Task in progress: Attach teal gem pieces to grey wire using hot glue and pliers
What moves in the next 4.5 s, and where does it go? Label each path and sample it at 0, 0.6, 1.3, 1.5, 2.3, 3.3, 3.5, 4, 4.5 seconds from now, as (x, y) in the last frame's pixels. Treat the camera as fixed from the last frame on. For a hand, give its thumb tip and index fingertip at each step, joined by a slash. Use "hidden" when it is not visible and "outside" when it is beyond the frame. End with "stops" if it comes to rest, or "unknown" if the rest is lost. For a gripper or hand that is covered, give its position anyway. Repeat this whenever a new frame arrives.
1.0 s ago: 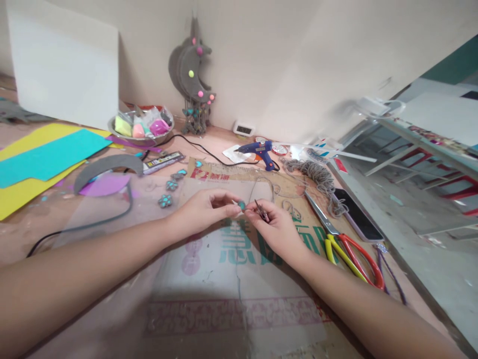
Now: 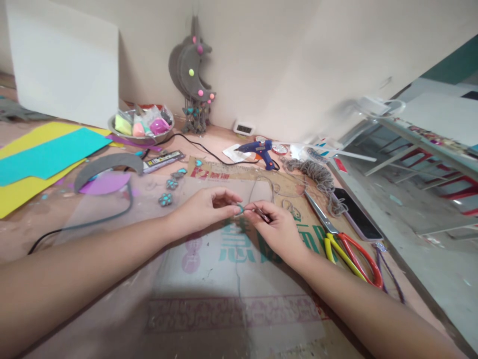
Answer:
small pink thread snips: (263, 215) (265, 216) (270, 208) (262, 205) (253, 207) stops
right hand: (246, 212)/(244, 215) (249, 211)/(247, 213) (265, 209)/(253, 192) (262, 210)/(252, 193) (257, 213)/(248, 199) (259, 212)/(249, 200) stops

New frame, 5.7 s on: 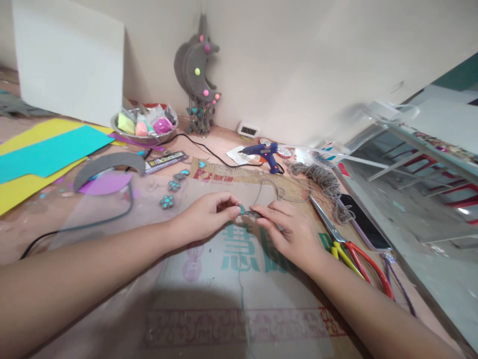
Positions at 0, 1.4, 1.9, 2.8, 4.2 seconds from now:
small pink thread snips: (257, 214) (257, 214) (257, 214) (267, 224) (265, 213)

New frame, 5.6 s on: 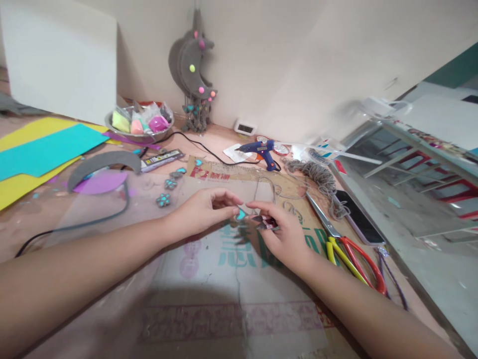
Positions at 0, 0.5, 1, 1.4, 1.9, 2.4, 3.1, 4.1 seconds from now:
small pink thread snips: (263, 222) (263, 222) (259, 225) (259, 229) (251, 239) (260, 210) (252, 213) (253, 214)
left hand: (240, 211)/(241, 207) (243, 219)/(243, 216) (241, 217)/(241, 217) (244, 216)/(244, 214) (243, 210)/(239, 227) (237, 206)/(234, 217) stops
right hand: (259, 222)/(248, 208) (253, 221)/(247, 218) (250, 221)/(246, 220) (254, 221)/(246, 219) (256, 223)/(243, 224) (260, 218)/(252, 201) (254, 217)/(247, 206) (256, 219)/(249, 207)

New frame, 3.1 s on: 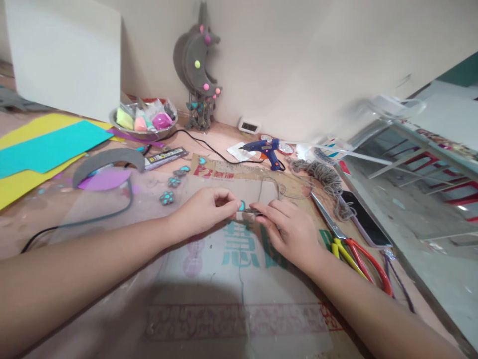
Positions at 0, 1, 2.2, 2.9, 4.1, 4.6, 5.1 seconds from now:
grey charm with teal heart: (242, 206) (243, 208) (243, 205) (242, 205) (242, 206) (243, 206) (238, 191)
small pink thread snips: (257, 212) (258, 214) (258, 211) (257, 212) (256, 213) (256, 213) (268, 208)
left hand: (240, 205)/(235, 216) (242, 205)/(236, 217) (243, 203)/(236, 215) (243, 203)/(235, 216) (241, 203)/(235, 216) (242, 204)/(235, 216) (240, 192)/(236, 201)

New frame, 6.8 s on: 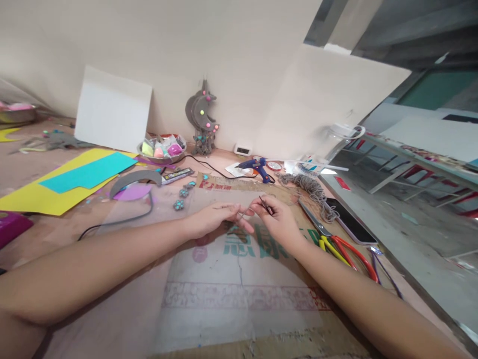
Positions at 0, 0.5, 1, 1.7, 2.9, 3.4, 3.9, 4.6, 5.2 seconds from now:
grey charm with teal heart: hidden (230, 230) (227, 222) (226, 224) (229, 221) (229, 222) (235, 217) (242, 211) (246, 211)
small pink thread snips: (267, 206) (264, 209) (258, 200) (250, 221) hidden hidden hidden (248, 210) (247, 217)
left hand: (242, 206)/(253, 216) (248, 213)/(251, 223) (242, 203)/(243, 212) (246, 208)/(244, 218) (247, 208)/(243, 216) (247, 209)/(243, 217) (246, 209)/(243, 215) (243, 206)/(239, 210) (236, 215)/(236, 218)
right hand: (254, 205)/(252, 211) (251, 208)/(250, 213) (261, 203)/(251, 206) (247, 212)/(241, 218) (248, 211)/(252, 224) (248, 212)/(249, 223) unknown

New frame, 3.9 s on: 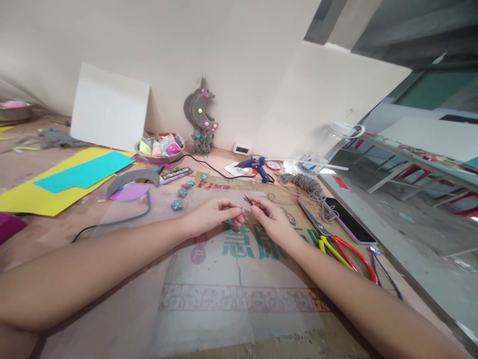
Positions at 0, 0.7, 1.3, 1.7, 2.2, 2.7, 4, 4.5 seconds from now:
grey charm with teal heart: (234, 217) (241, 211) (245, 210) (249, 210) (239, 217) (243, 219) stops
grey charm with teal flower: (182, 192) (182, 192) (182, 192) (182, 192) (182, 192) hidden (229, 215) (228, 217)
grey string: (245, 209) hidden hidden (223, 206) (223, 207) (224, 207) (257, 198) (254, 197)
left hand: (246, 209)/(242, 215) (242, 206)/(238, 210) (235, 215)/(235, 218) (214, 197)/(214, 196) (182, 174)/(183, 175) (182, 187)/(181, 185) (230, 216)/(231, 211) (233, 212)/(231, 212)

